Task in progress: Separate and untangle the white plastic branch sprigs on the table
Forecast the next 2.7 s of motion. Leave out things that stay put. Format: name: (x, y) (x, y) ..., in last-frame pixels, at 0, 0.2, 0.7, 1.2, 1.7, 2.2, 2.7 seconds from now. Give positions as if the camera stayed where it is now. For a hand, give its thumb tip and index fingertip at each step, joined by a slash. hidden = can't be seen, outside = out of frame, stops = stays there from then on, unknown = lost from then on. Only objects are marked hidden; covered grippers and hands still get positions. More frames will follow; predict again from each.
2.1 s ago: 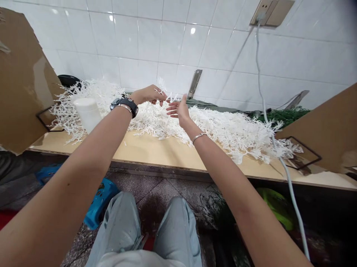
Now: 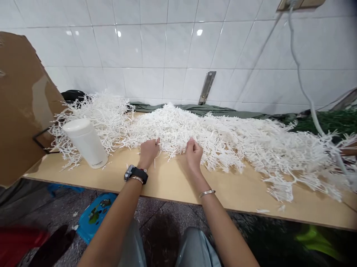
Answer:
white plastic branch sprig: (162, 148) (162, 146) (162, 144) (137, 203) (172, 160) (171, 148) (169, 148)
left hand: (159, 139)/(155, 147) (159, 137)/(156, 148) (157, 135)/(157, 145) (141, 201)/(148, 213) (167, 144)/(164, 154) (170, 143)/(166, 144) (168, 138)/(164, 143)
right hand: (192, 139)/(188, 149) (190, 141)/(188, 140) (167, 144)/(164, 148) (153, 228)/(142, 238) (180, 139)/(177, 151) (172, 141)/(176, 153) (168, 145)/(165, 143)

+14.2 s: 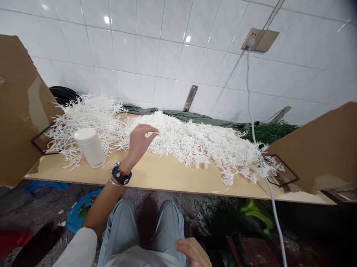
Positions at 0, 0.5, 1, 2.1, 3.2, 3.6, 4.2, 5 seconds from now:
white plastic branch sprig: (156, 135) (154, 219) (156, 230) (160, 245) (149, 225) (148, 227) (153, 228) (170, 240)
small white plastic tuft: hidden (173, 204) (171, 223) (317, 212) hidden hidden hidden hidden
left hand: (155, 133)/(158, 132) (152, 203)/(152, 216) (158, 215)/(162, 231) (151, 251)/outside (139, 211)/(142, 218) (142, 213)/(144, 221) (149, 219)/(153, 231) (159, 240)/(160, 262)

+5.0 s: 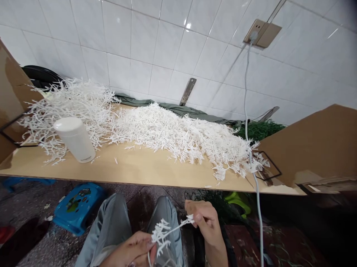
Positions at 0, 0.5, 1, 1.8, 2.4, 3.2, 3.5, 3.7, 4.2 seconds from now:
white plastic branch sprig: (164, 239) (170, 235) (160, 231) (148, 227) (150, 223) (150, 226) (147, 226) (147, 229) (148, 240)
right hand: (196, 213)/(198, 229) (206, 205)/(202, 224) (301, 209)/(284, 224) (182, 157)/(183, 150) (169, 185)/(155, 215) (158, 195)/(162, 215) (151, 202)/(160, 211) (155, 202)/(166, 212) (202, 177)/(203, 190)

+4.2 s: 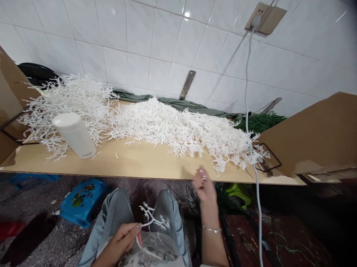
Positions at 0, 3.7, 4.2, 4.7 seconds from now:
white plastic branch sprig: (150, 230) hidden (116, 187) (64, 196)
right hand: (200, 170)/(202, 182) (142, 124)/(153, 110) (145, 129)/(152, 117) (151, 125)/(154, 121)

